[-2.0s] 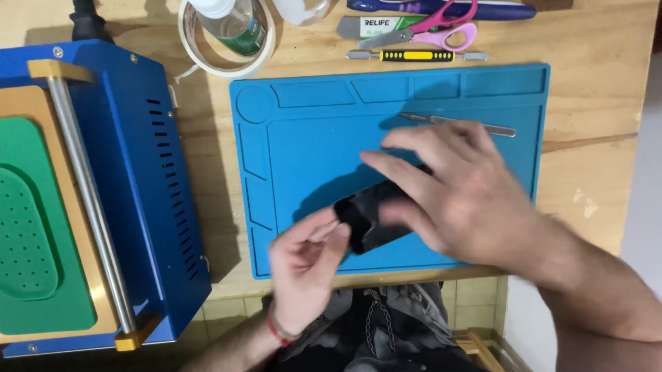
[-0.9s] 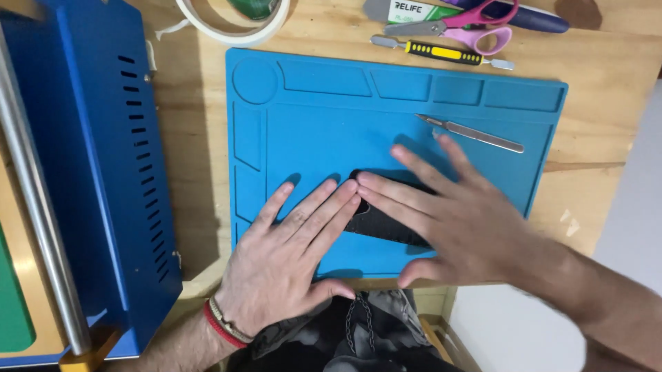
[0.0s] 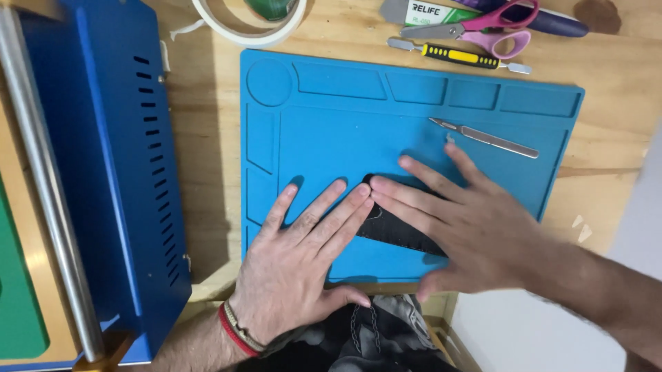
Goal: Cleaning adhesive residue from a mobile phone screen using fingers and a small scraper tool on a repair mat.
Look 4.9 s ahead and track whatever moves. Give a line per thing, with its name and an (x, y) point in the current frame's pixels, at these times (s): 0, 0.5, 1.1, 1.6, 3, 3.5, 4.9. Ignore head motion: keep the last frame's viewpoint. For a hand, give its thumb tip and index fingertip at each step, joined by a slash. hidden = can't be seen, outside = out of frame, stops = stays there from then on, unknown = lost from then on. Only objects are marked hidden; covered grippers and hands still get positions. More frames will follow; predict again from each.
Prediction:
left hand: (381, 307)/(369, 199) (385, 307)/(372, 197) (384, 307)/(371, 197) (387, 308)/(372, 198) (366, 247)/(372, 201) (361, 240)/(369, 199) (360, 240)/(367, 200)
right hand: (415, 307)/(378, 193) (431, 315)/(404, 196) (420, 319)/(391, 199) (433, 315)/(411, 196) (434, 249)/(429, 203) (401, 291)/(381, 207) (398, 320)/(372, 225)

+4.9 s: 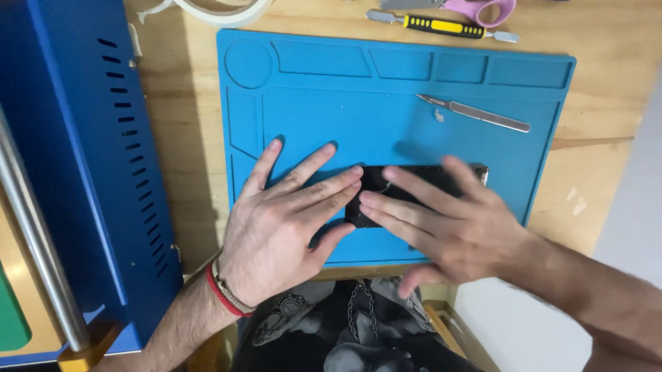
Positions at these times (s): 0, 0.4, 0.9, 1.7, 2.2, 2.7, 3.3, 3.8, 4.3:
left hand: (354, 223)/(359, 182) (354, 223)/(360, 177) (350, 204)/(358, 181) (346, 214)/(357, 178) stops
right hand: (395, 300)/(365, 207) (391, 315)/(404, 240) (389, 295)/(367, 206) (396, 315)/(375, 221) (382, 318)/(358, 219) (398, 333)/(380, 228) (369, 341)/(370, 235) (390, 260)/(405, 255) (359, 214)/(362, 226)

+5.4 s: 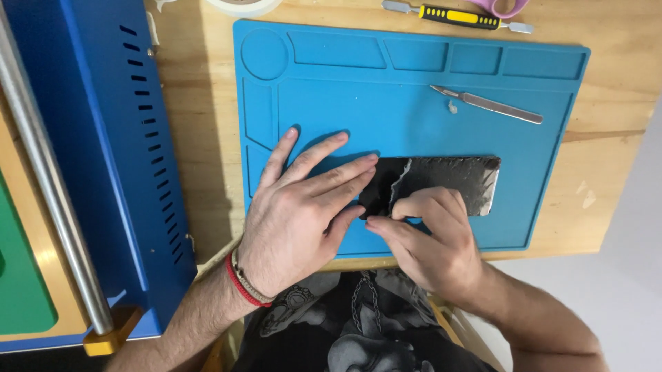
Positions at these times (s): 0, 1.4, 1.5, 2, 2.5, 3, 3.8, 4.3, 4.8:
black phone screen: (429, 187) (447, 189) (445, 192) (445, 192) (445, 192) (435, 192) stops
left hand: (362, 205)/(371, 174) (386, 232)/(386, 201) (410, 252)/(407, 241) (371, 284)/(366, 170) (383, 310)/(397, 202) (383, 227)/(386, 186) (367, 206)/(389, 161) stops
right hand: (379, 216)/(371, 220) (429, 225)/(426, 221) (414, 248)/(406, 239) (411, 297)/(404, 165) (378, 298)/(434, 153) (425, 224)/(418, 181) (417, 269)/(411, 190) (396, 299)/(386, 196) (407, 301)/(404, 194)

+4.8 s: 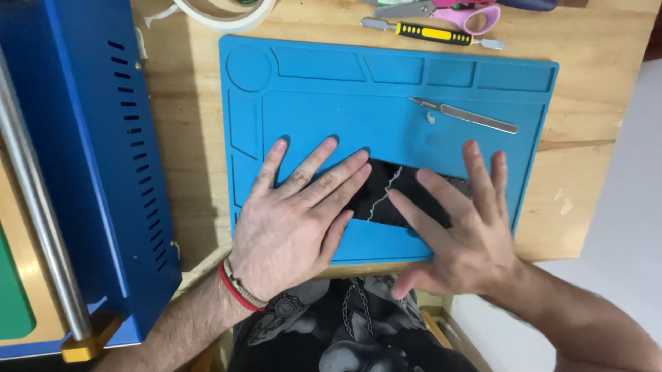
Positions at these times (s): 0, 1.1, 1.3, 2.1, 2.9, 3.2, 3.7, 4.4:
black phone screen: (412, 197) (417, 193) (415, 195) (419, 193) (419, 191) (419, 191) (422, 190) (424, 198)
left hand: (353, 208)/(369, 164) (354, 209)/(370, 164) (354, 209)/(371, 163) (356, 208)/(372, 163) (360, 207)/(374, 161) (359, 205)/(374, 159) (358, 206)/(376, 165) (366, 224)/(372, 181)
right hand: (387, 301)/(384, 195) (382, 298)/(377, 201) (396, 299)/(393, 207) (384, 300)/(379, 209) (360, 219)/(374, 150) (362, 223)/(376, 156) (395, 205)/(410, 156) (441, 195)/(463, 165)

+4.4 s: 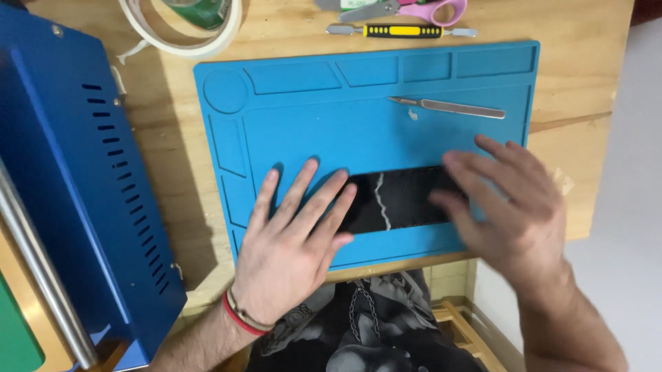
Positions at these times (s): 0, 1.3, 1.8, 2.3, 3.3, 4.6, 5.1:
black phone screen: (405, 198) (389, 180) (383, 183) (383, 184) (381, 179) (385, 179) (389, 178)
left hand: (352, 231)/(353, 187) (381, 291)/(377, 235) (370, 312)/(381, 233) (367, 316)/(381, 235) (370, 315)/(381, 234) (370, 323)/(385, 242) (374, 320)/(386, 244)
right hand: (427, 192)/(442, 161) (375, 225)/(434, 119) (416, 194)/(444, 130) (375, 234)/(375, 139) (375, 222)/(352, 149) (371, 217)/(349, 138) (372, 201)/(349, 148)

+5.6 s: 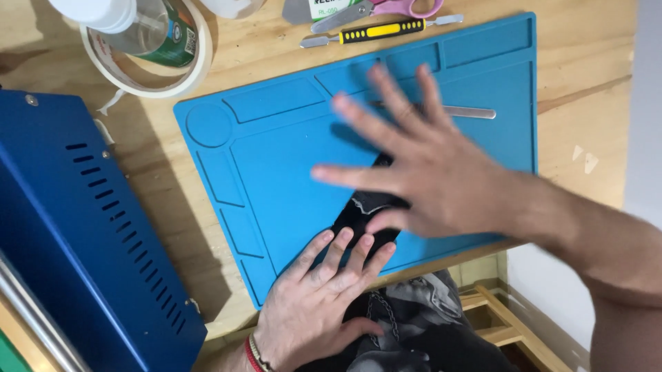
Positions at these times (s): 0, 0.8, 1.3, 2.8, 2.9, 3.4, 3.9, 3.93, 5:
black phone screen: (385, 185) (385, 185) (384, 185) (390, 188) (392, 188) (386, 207) (392, 224) (392, 223) (385, 220)
left hand: (392, 334)/(392, 251) (392, 332)/(392, 250) (394, 333)/(392, 250) (394, 333)/(394, 250) (394, 333)/(395, 251) (380, 319)/(352, 251) (357, 247)/(349, 203) stops
right hand: (360, 231)/(320, 173) (384, 194)/(341, 141) (360, 222)/(316, 137) (372, 179)/(304, 179) (344, 201)/(304, 176) (414, 238)/(397, 182) (395, 282)/(360, 200) (400, 280)/(365, 200) (432, 251)/(410, 192)

